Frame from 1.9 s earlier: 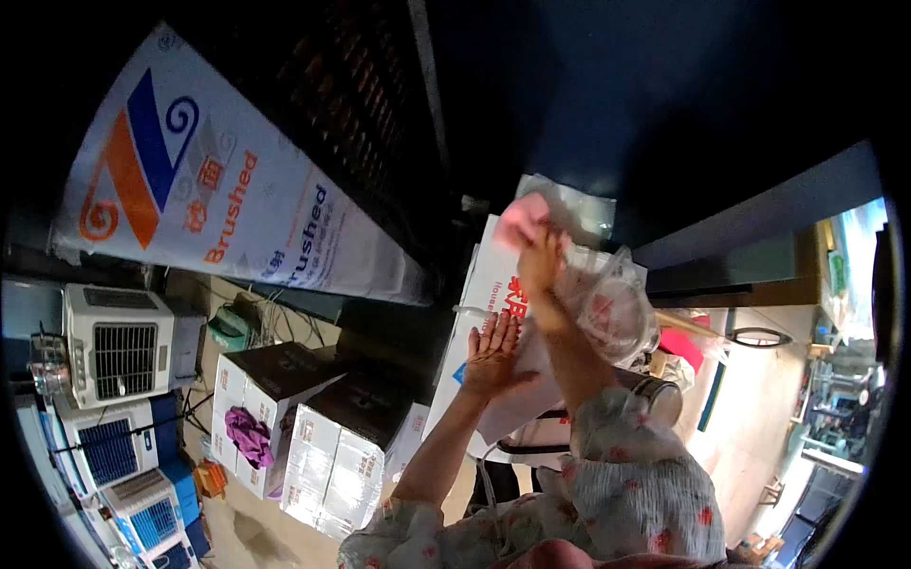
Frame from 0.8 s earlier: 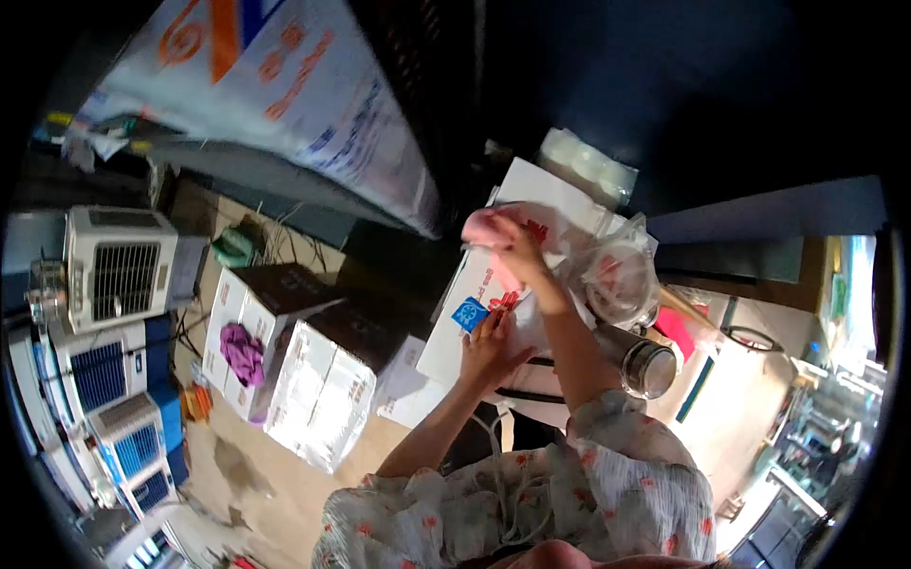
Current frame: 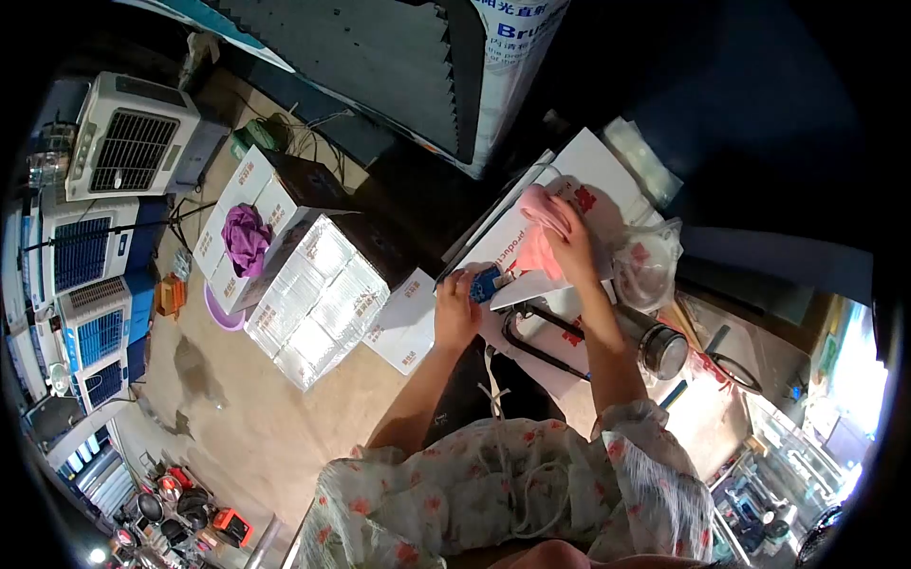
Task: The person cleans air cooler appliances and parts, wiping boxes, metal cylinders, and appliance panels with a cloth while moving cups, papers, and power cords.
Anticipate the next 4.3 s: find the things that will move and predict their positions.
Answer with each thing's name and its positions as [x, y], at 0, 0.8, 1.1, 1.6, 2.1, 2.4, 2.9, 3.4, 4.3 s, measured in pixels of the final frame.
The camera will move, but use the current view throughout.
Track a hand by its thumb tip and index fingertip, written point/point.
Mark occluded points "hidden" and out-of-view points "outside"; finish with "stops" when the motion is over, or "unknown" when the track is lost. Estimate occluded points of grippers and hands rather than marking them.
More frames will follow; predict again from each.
pink cleaning cloth: [541, 228] [574, 381] [584, 408] [601, 429] [600, 421] [600, 407] [584, 401] [596, 419] [620, 449]
small blue packet: [485, 283] [458, 291] hidden hidden hidden [520, 296] [469, 302] [504, 300] [562, 295]
small dark oblong part: [504, 280] [504, 280] [506, 281] [506, 284] [506, 287] [509, 285] [469, 295] hidden hidden
left hand: [472, 304]/[470, 272] [462, 304]/[459, 296] [535, 319]/[544, 309] [562, 309]/[572, 302] [544, 276]/[555, 269] [516, 306]/[518, 286] [482, 323]/[462, 310] [557, 322]/[568, 313] [649, 370]/[671, 323]
right hand: [546, 229]/[551, 198] [577, 386]/[590, 357] [581, 420]/[597, 394] [597, 437]/[616, 416] [599, 432]/[615, 410] [598, 419]/[612, 394] [590, 414]/[594, 393] [596, 432]/[603, 409] [621, 453]/[632, 437]

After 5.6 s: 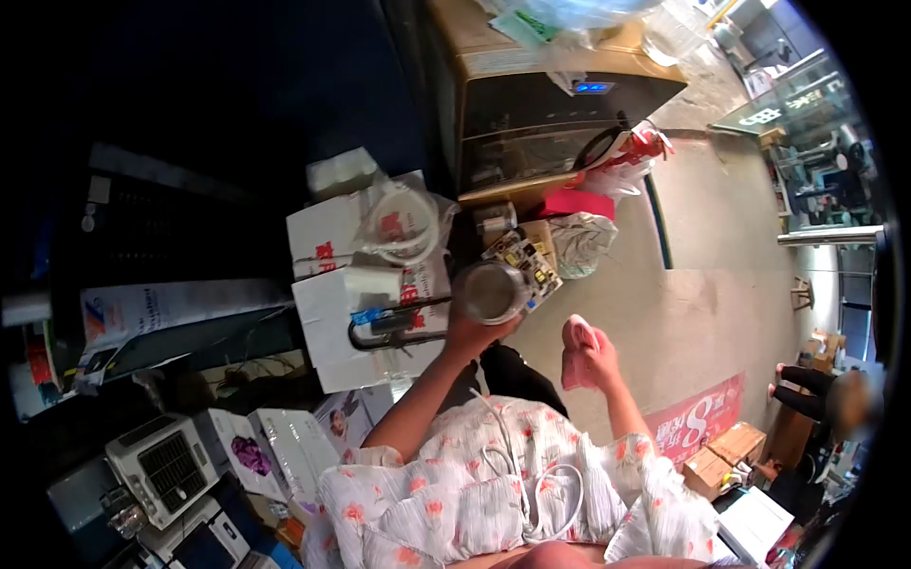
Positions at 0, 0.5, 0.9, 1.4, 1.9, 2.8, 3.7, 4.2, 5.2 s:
pink cleaning cloth: [576, 349] [621, 359] [616, 340] [622, 333] [613, 310] [514, 336] [403, 369] [422, 364] [428, 289]
steel-lidded tea flask: [491, 293] [574, 236] [561, 234] [563, 232] [552, 231] stops
black U-shaped tube: [391, 324] [391, 324] [391, 324] [391, 324] [391, 324] [401, 328] [392, 314] [390, 306] [372, 299]
left hand: [517, 321]/[484, 274] [579, 251]/[559, 224] [563, 242]/[545, 220] [566, 244]/[539, 218] [567, 263]/[540, 241] [396, 333]/[384, 301] [386, 332]/[382, 314] [384, 323]/[392, 312] [380, 317]/[374, 307]
right hand: [583, 348]/[582, 329] [627, 360]/[625, 347] [622, 342]/[618, 329] [627, 334]/[623, 323] [620, 311]/[614, 295] [513, 333]/[506, 311] [415, 379]/[397, 367] [442, 375]/[423, 367] [434, 296]/[424, 290]

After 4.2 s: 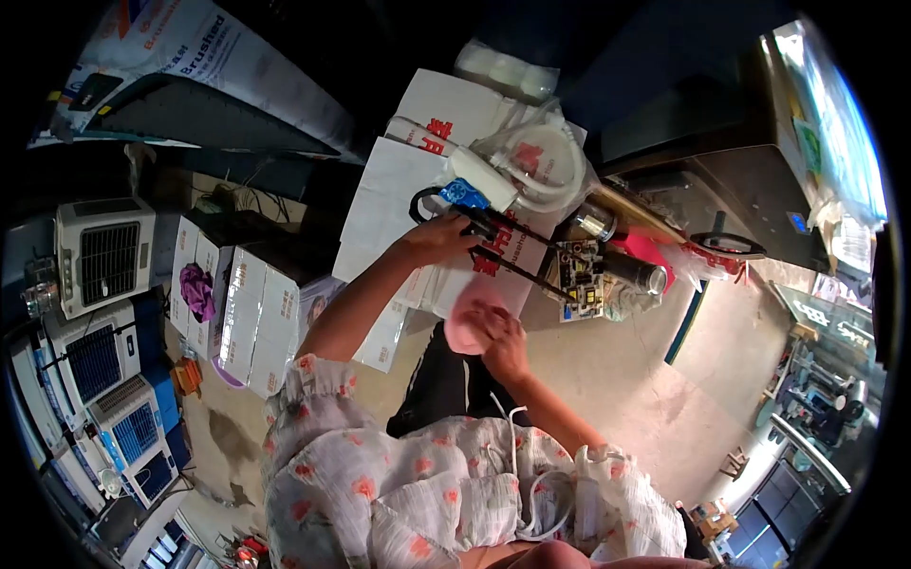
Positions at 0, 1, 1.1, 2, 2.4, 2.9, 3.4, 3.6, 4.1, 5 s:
pink cleaning cloth: [473, 316] [526, 245] [512, 276] [582, 343] [572, 317] [529, 268] [560, 230] [539, 222] [506, 258] [399, 209]
black U-shaped tube: [484, 236] [488, 219] [491, 221] [466, 274] [443, 282] [443, 282] [443, 282] [443, 282] [443, 282] [406, 272]
white wrapped packet: [483, 176] [483, 176] [483, 176] [483, 176] [483, 176] [470, 193] [490, 274] [478, 281] [466, 271] [466, 271]
white paper sheets: [384, 199] [384, 199] [384, 199] [384, 199] [384, 199] [384, 199] [384, 199] [384, 199] [389, 198] [438, 294]
left hand: [461, 247]/[476, 242] [470, 241]/[475, 227] [470, 243]/[476, 230] [459, 303]/[463, 267] [482, 242]/[476, 209] [463, 195]/[461, 166] [470, 280]/[470, 257] [469, 268]/[452, 230] [366, 193]/[353, 192] [434, 293]/[427, 281]
right hand: [485, 340]/[472, 321] [527, 256]/[521, 243] [518, 280]/[510, 268] [585, 350]/[595, 326] [575, 325]/[582, 296] [535, 275]/[537, 242] [564, 233]/[568, 203] [541, 227]/[541, 196] [518, 266]/[509, 230] [420, 210]/[392, 221]

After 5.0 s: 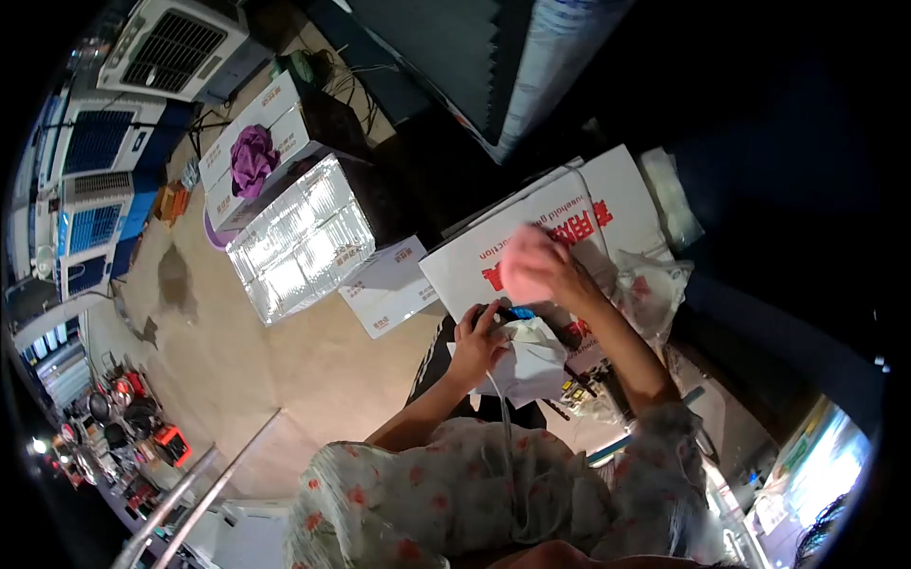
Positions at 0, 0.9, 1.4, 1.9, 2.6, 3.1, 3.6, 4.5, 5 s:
pink cleaning cloth: [528, 263] [436, 230] [509, 188] [576, 188] [640, 418] [644, 411] [644, 327] [615, 305] [627, 175]
black U-shaped tube: [491, 316] [496, 313] [492, 313] [567, 388] stops
white paper sheets: [520, 370] [524, 372] [526, 377] [540, 342] [488, 260] stops
coiled white hose in a clear bag: [648, 292] [648, 292] [648, 292] [648, 292] [644, 303] [615, 305] [572, 285] [555, 277] [546, 273]
left hand: [501, 349]/[503, 337] [506, 350]/[510, 340] [509, 350]/[509, 339] [511, 321]/[511, 306] [621, 332]/[625, 327] [604, 321]/[631, 318] [570, 336]/[595, 302] [566, 335]/[592, 297] [567, 336]/[589, 296]
right hand: [543, 277]/[517, 270] [446, 254]/[426, 247] [496, 205]/[494, 194] [591, 205]/[583, 170] [642, 425]/[656, 410] [647, 415]/[661, 399] [639, 340]/[647, 320] [618, 320]/[626, 298] [616, 193]/[628, 165]

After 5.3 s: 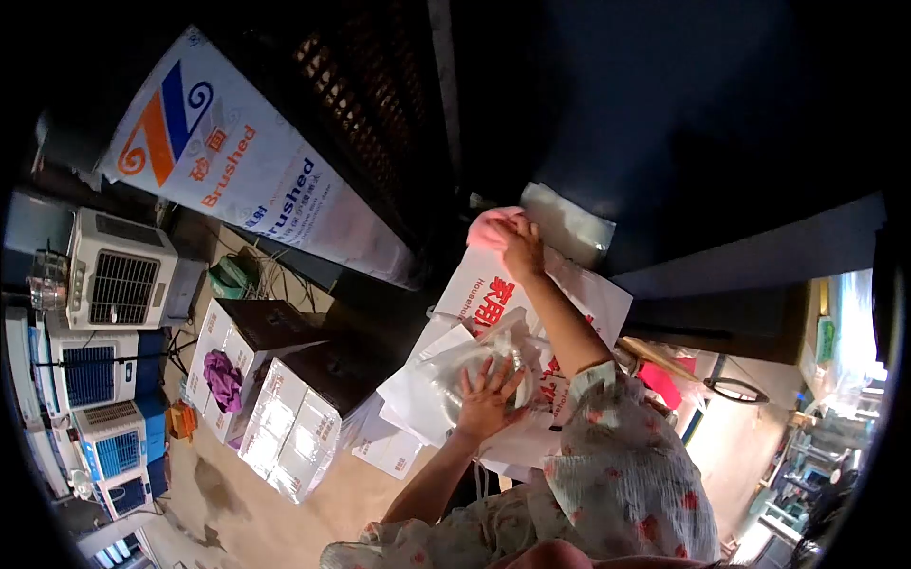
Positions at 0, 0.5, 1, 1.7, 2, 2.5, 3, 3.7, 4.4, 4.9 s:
pink cleaning cloth: [494, 228] [538, 293] [586, 297] [574, 295] [539, 390] [510, 424] [504, 429] [528, 466] [663, 352] [695, 332]
steel-lidded tea flask: [653, 411] [653, 411] [653, 411] [653, 411] [653, 411] [652, 407] [670, 408] [651, 362] [635, 341] [627, 330]
left hand: [525, 411]/[522, 369] [525, 411]/[524, 368] [524, 411]/[524, 369] [524, 409]/[523, 368] [543, 402]/[541, 391] [506, 429]/[507, 413] [512, 433]/[509, 420] [535, 467]/[533, 451] [659, 377]/[645, 309] [651, 373]/[639, 311]
right hand: [497, 259]/[485, 237] [533, 300]/[530, 286] [583, 312]/[578, 287] [568, 318]/[565, 291] [556, 438]/[569, 403] [650, 420]/[676, 409] [667, 431]/[699, 387] [611, 447]/[663, 381] [667, 364]/[659, 343] [680, 345]/[680, 324]

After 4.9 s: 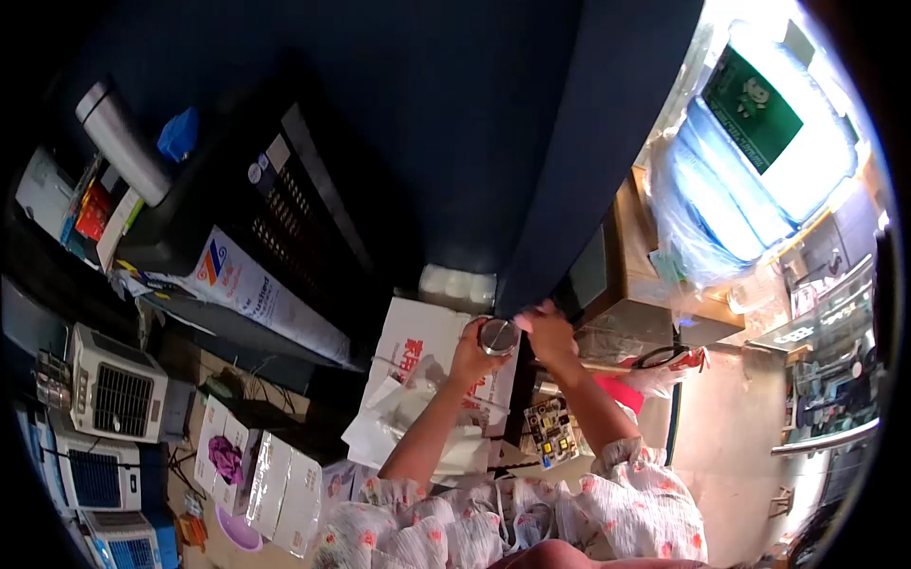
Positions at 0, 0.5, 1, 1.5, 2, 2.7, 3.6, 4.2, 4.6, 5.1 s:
pink cleaning cloth: [535, 317] [620, 94] [539, 252] outside [567, 67] [254, 209] [218, 192] [188, 271] [273, 466] [263, 541]
left hand: [511, 357]/[485, 320] [498, 388]/[470, 349] [444, 445]/[424, 425] [436, 445]/[423, 428] [412, 461]/[408, 448] [382, 479]/[379, 470] [386, 554]/[388, 556] outside/[379, 567] outside outside
right hand: [526, 330]/[521, 316] [635, 106]/[650, 59] [515, 266]/[504, 232] outside [498, 102]/[521, 83] [267, 225]/[229, 191] [203, 171]/[180, 161] [168, 267]/[164, 250] [267, 454]/[254, 447] [277, 542]/[256, 533]

